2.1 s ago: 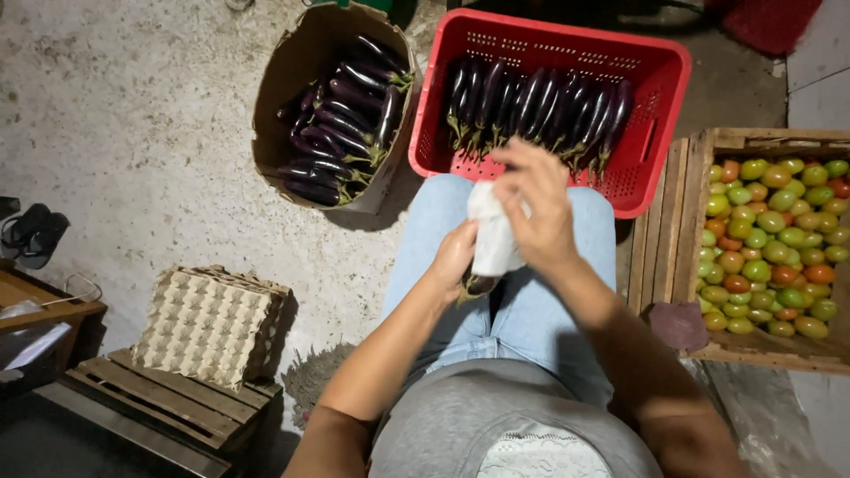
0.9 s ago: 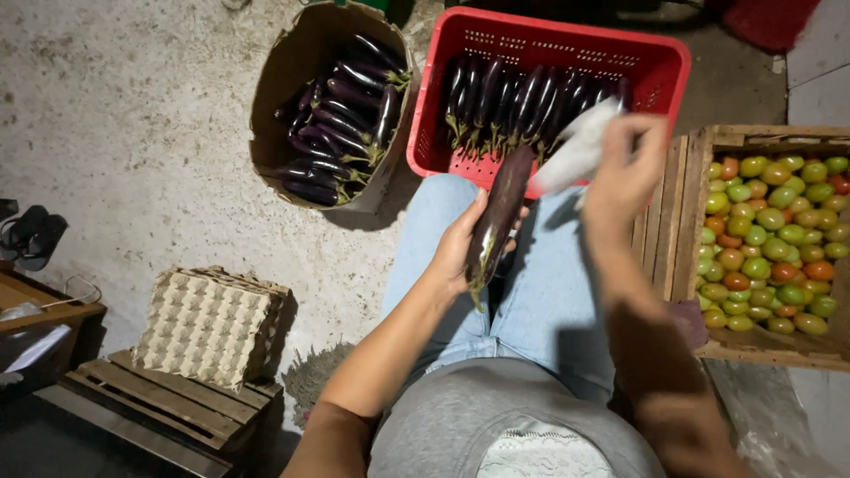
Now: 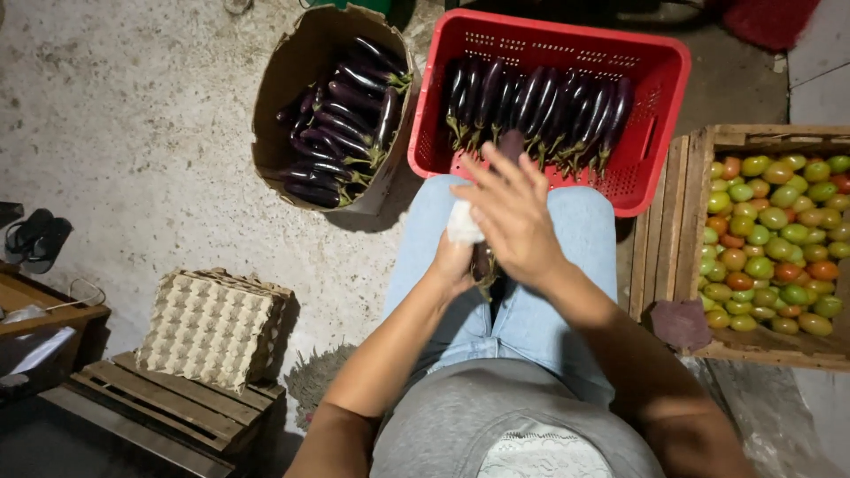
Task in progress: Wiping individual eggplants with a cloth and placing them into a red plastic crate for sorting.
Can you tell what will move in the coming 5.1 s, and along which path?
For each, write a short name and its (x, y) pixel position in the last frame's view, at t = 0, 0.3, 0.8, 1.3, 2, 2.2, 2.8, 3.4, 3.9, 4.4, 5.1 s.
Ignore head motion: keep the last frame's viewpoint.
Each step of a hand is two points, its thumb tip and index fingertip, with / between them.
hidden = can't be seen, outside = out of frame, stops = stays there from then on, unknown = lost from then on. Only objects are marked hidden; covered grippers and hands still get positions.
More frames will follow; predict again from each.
long purple eggplant: (498, 210) (508, 230) (516, 231) (509, 206) (493, 241) (497, 232) (496, 212) (503, 202) (493, 232) (501, 229) (502, 221)
white wiping cloth: (465, 222) (504, 163) (553, 152) (452, 283) (494, 201) (510, 179) (554, 154) (473, 265) (488, 215) (523, 171) (559, 155)
left hand: (487, 208)/(505, 209) (502, 212)/(506, 188) (502, 219)/(524, 199) (476, 210)/(495, 205) (481, 202)/(501, 203) (488, 192)/(515, 190) (475, 185)/(520, 189) (478, 193)/(499, 208) (479, 203)/(495, 201) (487, 200)/(519, 210) (483, 195)/(525, 214)
right hand: (475, 205)/(454, 189) (521, 150)/(501, 130) (575, 140)/(534, 141) (458, 283)/(434, 266) (505, 167)/(495, 155) (524, 144)/(511, 142) (576, 118)/(569, 126) (455, 234)/(458, 227) (489, 166)/(492, 170) (544, 116)/(536, 121) (556, 129)/(562, 122)

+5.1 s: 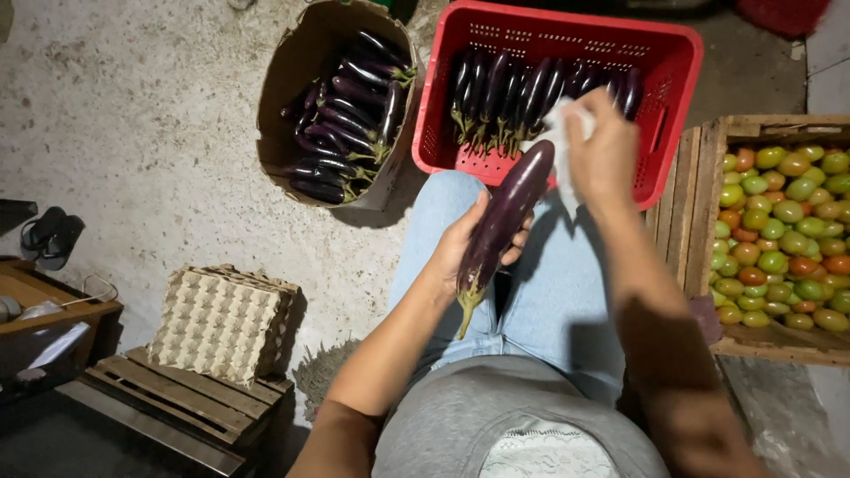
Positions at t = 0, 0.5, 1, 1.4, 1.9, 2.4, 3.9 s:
long purple eggplant: (506, 216) (502, 213) (502, 231) (512, 221) (482, 196) (495, 237) (547, 217)
white wiping cloth: (564, 149) (506, 187) (504, 171) (538, 152) (520, 177) (503, 202) (489, 150)
left hand: (486, 190)/(530, 210) (491, 198)/(517, 209) (492, 201)/(515, 189) (516, 223)/(522, 194) (461, 182)/(494, 188) (490, 201)/(513, 214) (499, 195)/(480, 188)
right hand: (561, 122)/(568, 114) (469, 230)/(463, 223) (511, 153)/(506, 160) (545, 128)/(517, 120) (479, 230)/(452, 218) (505, 176)/(468, 168) (534, 187)/(535, 183)

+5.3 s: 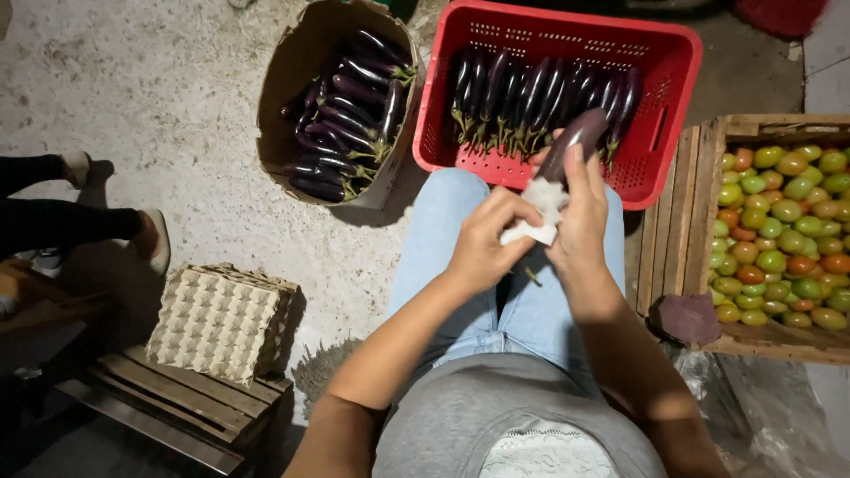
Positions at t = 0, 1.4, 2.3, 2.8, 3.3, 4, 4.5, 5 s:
long purple eggplant: (560, 170) (562, 168) (539, 173) (500, 196) (484, 185) (475, 188) (486, 167) (488, 170)
white wiping cloth: (537, 212) (526, 209) (516, 190) (491, 133) (452, 129) (456, 114) (495, 133) (464, 160)
left hand: (542, 235)/(540, 222) (541, 229)/(526, 184) (514, 197)/(525, 162) (479, 145)/(497, 125) (431, 126)/(454, 119) (417, 103)/(466, 116) (502, 157)/(494, 128) (486, 135)/(477, 108)
right hand: (577, 152)/(561, 138) (595, 141)/(567, 133) (549, 153)/(582, 116) (499, 187)/(508, 150) (490, 230)/(504, 189) (503, 240)/(504, 208) (513, 225)/(509, 203) (508, 233)/(509, 205)

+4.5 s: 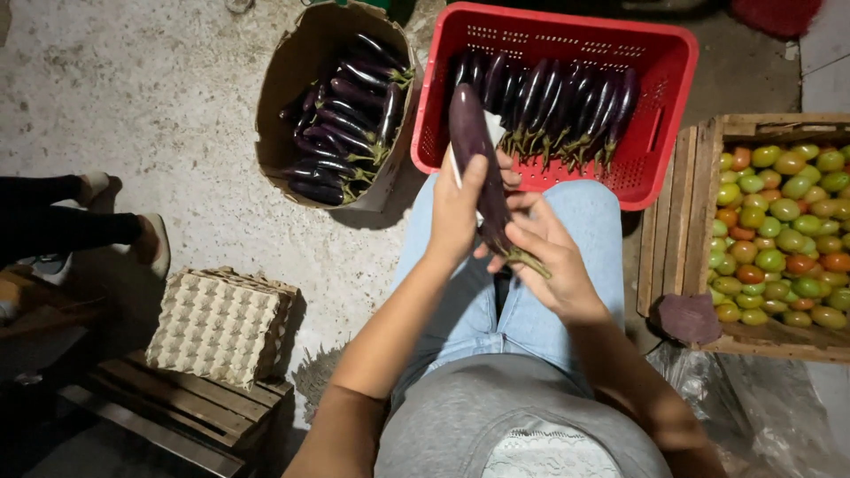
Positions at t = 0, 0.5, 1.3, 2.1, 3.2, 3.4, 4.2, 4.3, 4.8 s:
long purple eggplant: (481, 170) (483, 172) (508, 153) (551, 192) (569, 159) (582, 152) (582, 155) (577, 156) (512, 164)
white wiping cloth: (489, 135) (459, 163) (533, 134) (523, 248) (518, 180) (543, 218) (505, 178) (496, 178) (493, 187)
left hand: (496, 160)/(488, 131) (480, 138)/(471, 111) (546, 173)/(541, 141) (517, 188)/(538, 184) (515, 193)/(530, 161) (527, 237)/(549, 186) (507, 187)/(537, 195) (510, 188)/(538, 194) (507, 190)/(493, 165)
right hand: (509, 227)/(505, 205) (503, 235)/(505, 207) (527, 226)/(527, 209) (570, 153)/(547, 160) (609, 122)/(578, 120) (624, 119)/(595, 115) (623, 127)/(592, 118) (622, 128)/(590, 115) (498, 153)/(511, 132)

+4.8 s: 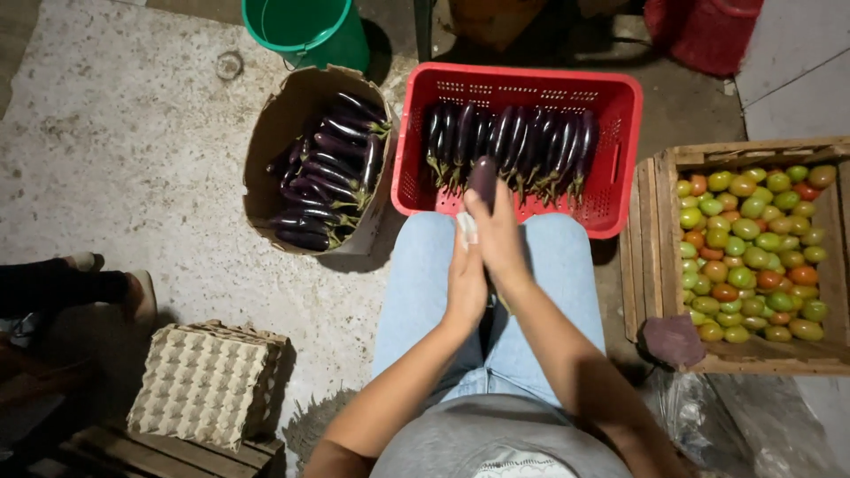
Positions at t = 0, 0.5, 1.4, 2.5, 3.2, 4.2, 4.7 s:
long purple eggplant: (482, 206) (457, 232) (456, 237) (491, 162) (489, 140) (485, 127) (487, 132)
white wiping cloth: (466, 227) (430, 208) (429, 214) (457, 171) (430, 115) (436, 100) (443, 104)
left hand: (479, 230)/(466, 207) (431, 203)/(434, 189) (448, 207)/(445, 198) (455, 158)/(448, 145) (431, 112)/(422, 110) (437, 114)/(436, 97) (438, 114)/(433, 98)
right hand: (468, 196)/(479, 177) (446, 225)/(457, 198) (460, 215)/(454, 199) (490, 158)/(486, 157) (476, 140)/(494, 142) (475, 135)/(485, 110) (481, 131)/(487, 119)

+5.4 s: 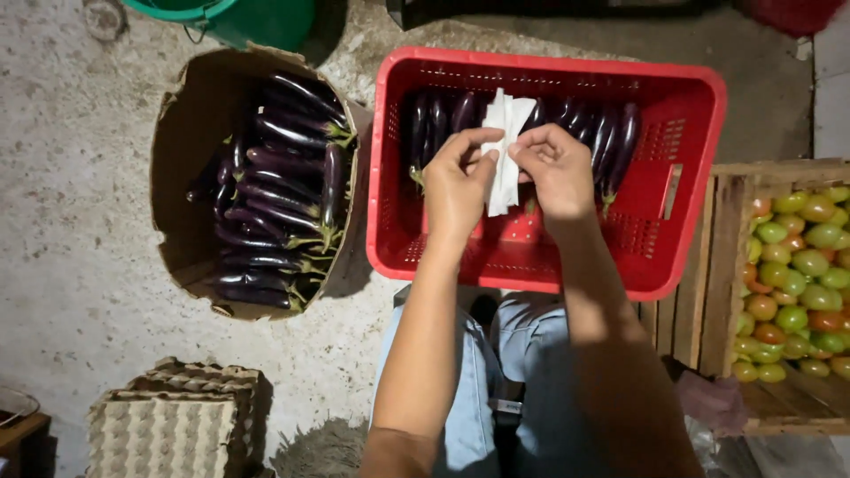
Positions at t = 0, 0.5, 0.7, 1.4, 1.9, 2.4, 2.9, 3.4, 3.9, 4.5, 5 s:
white wiping cloth: (505, 149) (515, 139) (511, 140) (513, 137) (520, 132) (525, 133) (532, 135) (525, 136) (510, 129) (521, 141) (512, 128)
left hand: (492, 156)/(499, 133) (490, 156)/(492, 99) (499, 157)/(490, 102) (505, 153)/(495, 133) (493, 141)/(490, 136) (501, 142)/(493, 126) (508, 151)/(499, 125) (511, 151)/(504, 140) (494, 139)/(495, 106) (509, 173)/(517, 123) (505, 168)/(502, 104)
right hand: (510, 147)/(516, 144) (509, 134)/(516, 131) (505, 135)/(512, 132) (509, 131)/(518, 122) (510, 126)/(520, 116) (523, 113)/(522, 118) (512, 123)/(530, 113) (536, 117)/(534, 116) (531, 120)/(543, 121) (566, 107)/(570, 106) (532, 116)/(541, 117)

